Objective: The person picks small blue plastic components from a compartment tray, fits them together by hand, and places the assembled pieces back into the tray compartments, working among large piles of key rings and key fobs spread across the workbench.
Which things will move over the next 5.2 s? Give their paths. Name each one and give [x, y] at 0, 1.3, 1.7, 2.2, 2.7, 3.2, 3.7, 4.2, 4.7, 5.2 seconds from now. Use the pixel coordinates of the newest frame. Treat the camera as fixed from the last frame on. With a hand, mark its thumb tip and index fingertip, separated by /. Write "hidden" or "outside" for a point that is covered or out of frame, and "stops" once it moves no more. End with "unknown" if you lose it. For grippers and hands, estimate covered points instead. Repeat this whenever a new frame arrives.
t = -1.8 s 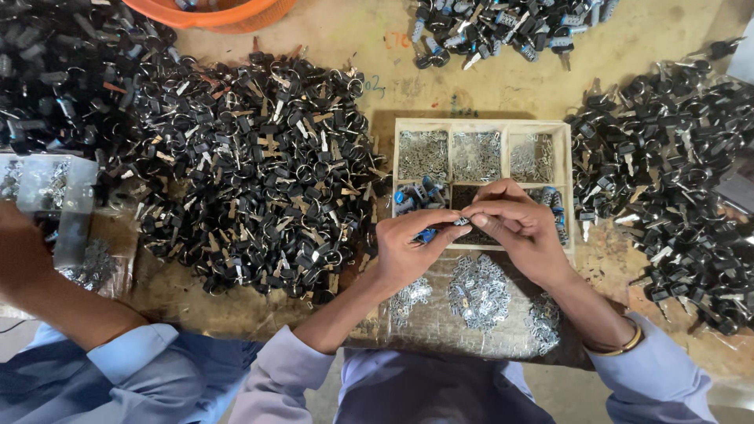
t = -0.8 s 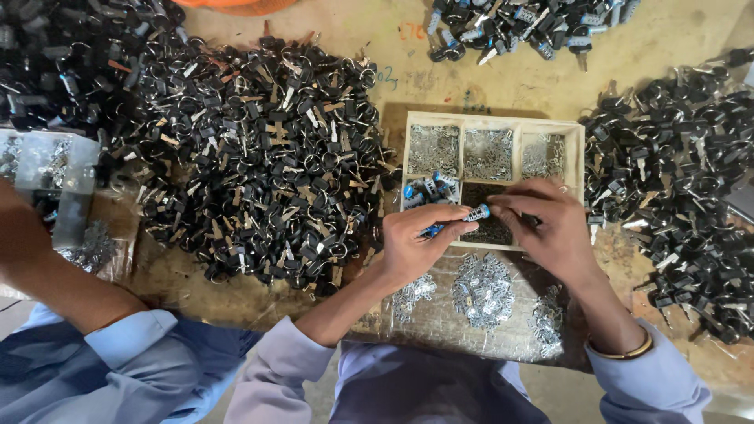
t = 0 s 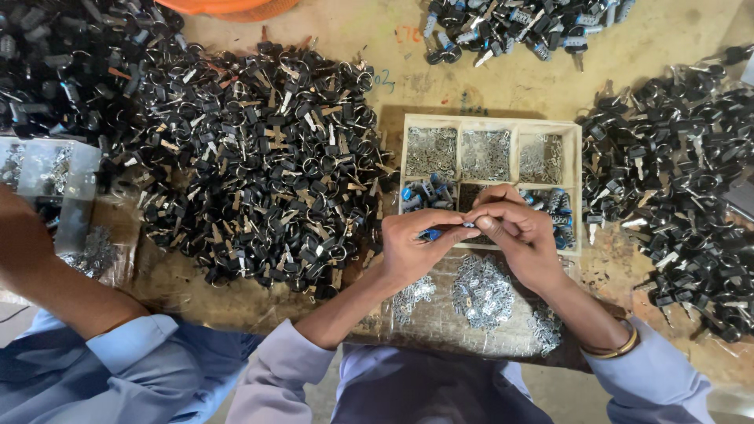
blue-capped lock cylinder: [468, 224] [484, 222] [480, 220] stops
bunch of blue-capped lock cylinders: hidden [528, 215] [531, 221] [525, 229] [519, 230] [526, 227] [520, 234] [539, 221] [534, 230] hidden
right hand: [479, 224]/[469, 217] [502, 208]/[506, 201] [500, 218]/[500, 209] [489, 223]/[488, 211] [485, 222]/[482, 215] [491, 222]/[489, 211] [487, 226]/[484, 214] [508, 210]/[508, 200] [496, 222]/[493, 208] [490, 234]/[489, 217]

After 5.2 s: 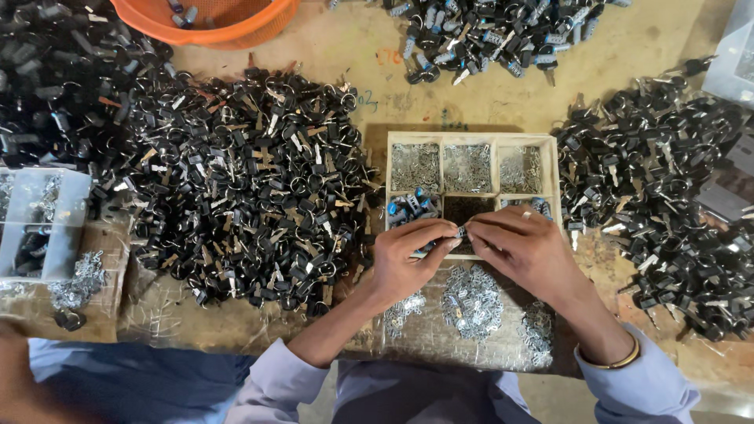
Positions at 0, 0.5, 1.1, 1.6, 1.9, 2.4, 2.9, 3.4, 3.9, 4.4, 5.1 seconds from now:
blue-capped lock cylinder: [461, 233] [460, 229] [460, 231] [461, 233] [462, 233] [454, 247] [429, 378] [433, 362] [439, 360] [416, 355] [420, 355]
bunch of blue-capped lock cylinders: hidden hidden [507, 234] [514, 238] [537, 235] hidden hidden hidden hidden hidden hidden
left hand: [454, 240]/[454, 227] [452, 239]/[448, 225] [452, 241]/[448, 228] [452, 244]/[450, 230] [453, 243]/[449, 230] [442, 259]/[436, 250] [426, 385]/[420, 368] [429, 374]/[423, 359] [427, 372]/[428, 360] [406, 367]/[406, 355] [412, 368]/[409, 352]
right hand: [474, 243]/[472, 227] [480, 222]/[484, 217] [476, 232]/[470, 221] [478, 234]/[474, 220] [503, 238]/[506, 228] [536, 299]/[535, 287] [492, 391]/[485, 370] [484, 370]/[484, 358] [452, 372]/[456, 349] [440, 354]/[434, 329] [456, 377]/[453, 365]

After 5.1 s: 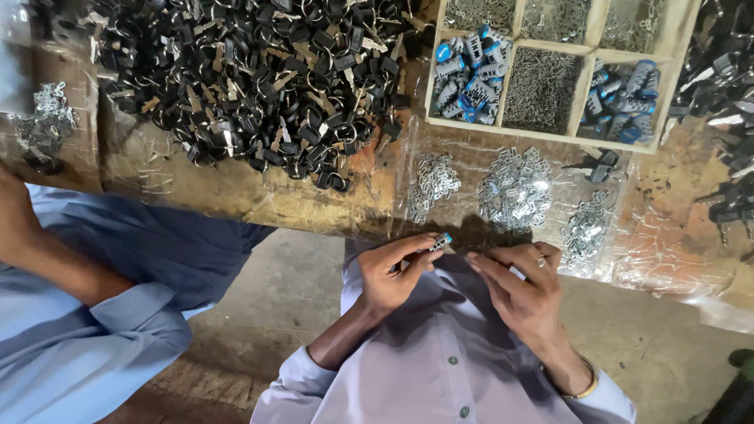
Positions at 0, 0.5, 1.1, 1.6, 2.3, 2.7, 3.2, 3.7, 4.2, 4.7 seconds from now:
right hand: [476, 267]/[476, 255] [454, 252]/[462, 242] [460, 245]/[473, 208] [470, 258]/[470, 238] [463, 259]/[469, 246] [482, 249]/[480, 228] [469, 263]/[489, 233] [472, 261]/[470, 247] [459, 259]/[466, 250] [460, 252]/[471, 244]

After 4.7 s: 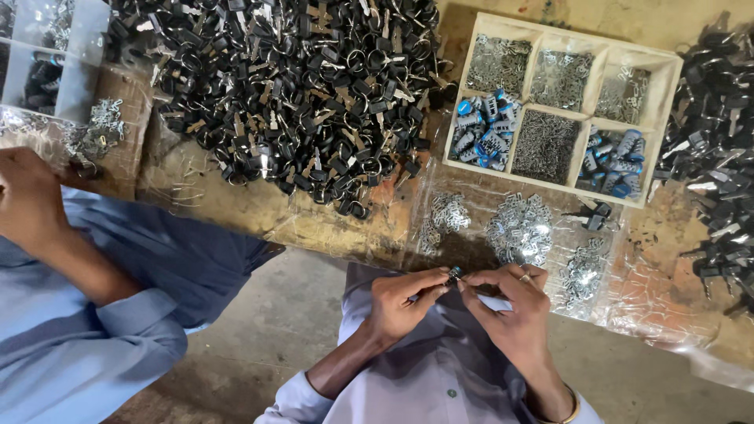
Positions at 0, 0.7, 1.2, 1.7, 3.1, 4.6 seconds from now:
blue-capped lock cylinder: [454, 274] [433, 273] [429, 274] [424, 277] [445, 280] [458, 285]
left hand: [442, 289]/[443, 273] [422, 287]/[423, 272] [421, 288]/[419, 273] [418, 290]/[415, 275] [436, 294]/[435, 279] [448, 295]/[447, 282]
right hand: [464, 288]/[474, 281] [460, 279]/[473, 248] [459, 271]/[482, 236] [455, 277]/[471, 239] [479, 288]/[485, 267] [528, 308]/[552, 290]

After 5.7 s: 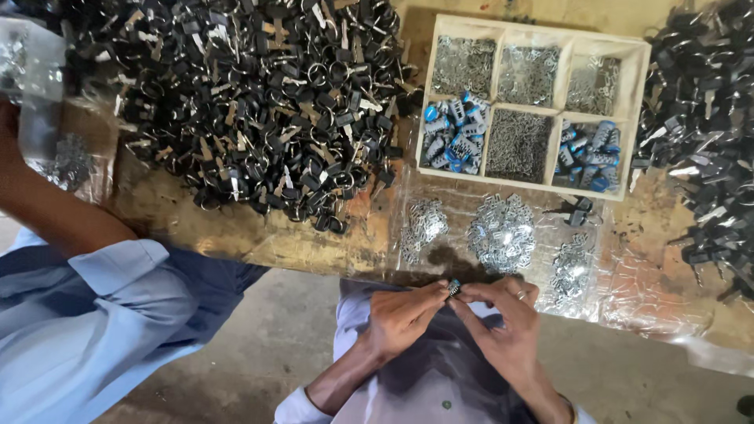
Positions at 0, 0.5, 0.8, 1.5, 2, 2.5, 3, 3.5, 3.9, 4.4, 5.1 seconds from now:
blue-capped lock cylinder: [452, 287] [453, 322] [448, 308] [455, 290] [446, 288] [439, 295] [448, 292] hidden hidden hidden hidden
black-headed keys on a ring: [577, 212] [577, 212] [577, 212] [624, 259] [502, 296] [498, 306] [501, 296] hidden hidden hidden hidden
left hand: [440, 301]/[443, 291] [451, 329]/[453, 324] [450, 313]/[445, 300] [454, 295]/[449, 281] [446, 292]/[441, 280] [443, 301]/[439, 293] [446, 295]/[443, 280] [460, 322]/[452, 296] [455, 305]/[449, 283] [440, 304]/[441, 285] [530, 132]/[539, 125]
right hand: [453, 307]/[467, 287] [511, 410]/[512, 393] [549, 332]/[542, 316] [591, 265]/[607, 249] [480, 299]/[482, 282] [476, 312]/[479, 300] [480, 300]/[479, 288] [557, 292]/[549, 289] [692, 41]/outside [626, 193]/[629, 169] [701, 230]/[709, 231]

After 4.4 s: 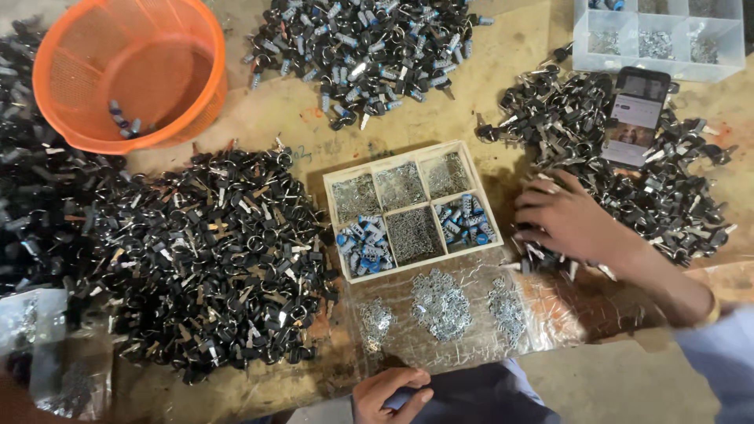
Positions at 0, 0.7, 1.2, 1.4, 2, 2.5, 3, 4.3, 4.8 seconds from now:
black-headed keys on a ring: hidden [590, 237] [550, 270] [482, 270] hidden hidden hidden hidden hidden
blue-capped lock cylinder: hidden hidden hidden hidden [394, 237] [406, 241] [408, 243] [408, 252] [411, 241]
left hand: [428, 389]/[419, 370] [429, 218]/[433, 211] [438, 222]/[447, 217] [441, 211]/[451, 205] [393, 248]/[393, 232] [406, 254]/[400, 235] [407, 258]/[400, 242] stops
right hand: [517, 234]/[510, 216] [587, 237]/[595, 235] [534, 271]/[550, 267] [489, 278]/[488, 259] [422, 247]/[422, 236] [426, 229]/[427, 222] [430, 229]/[433, 220] [418, 250]/[405, 244] [432, 233]/[430, 226]

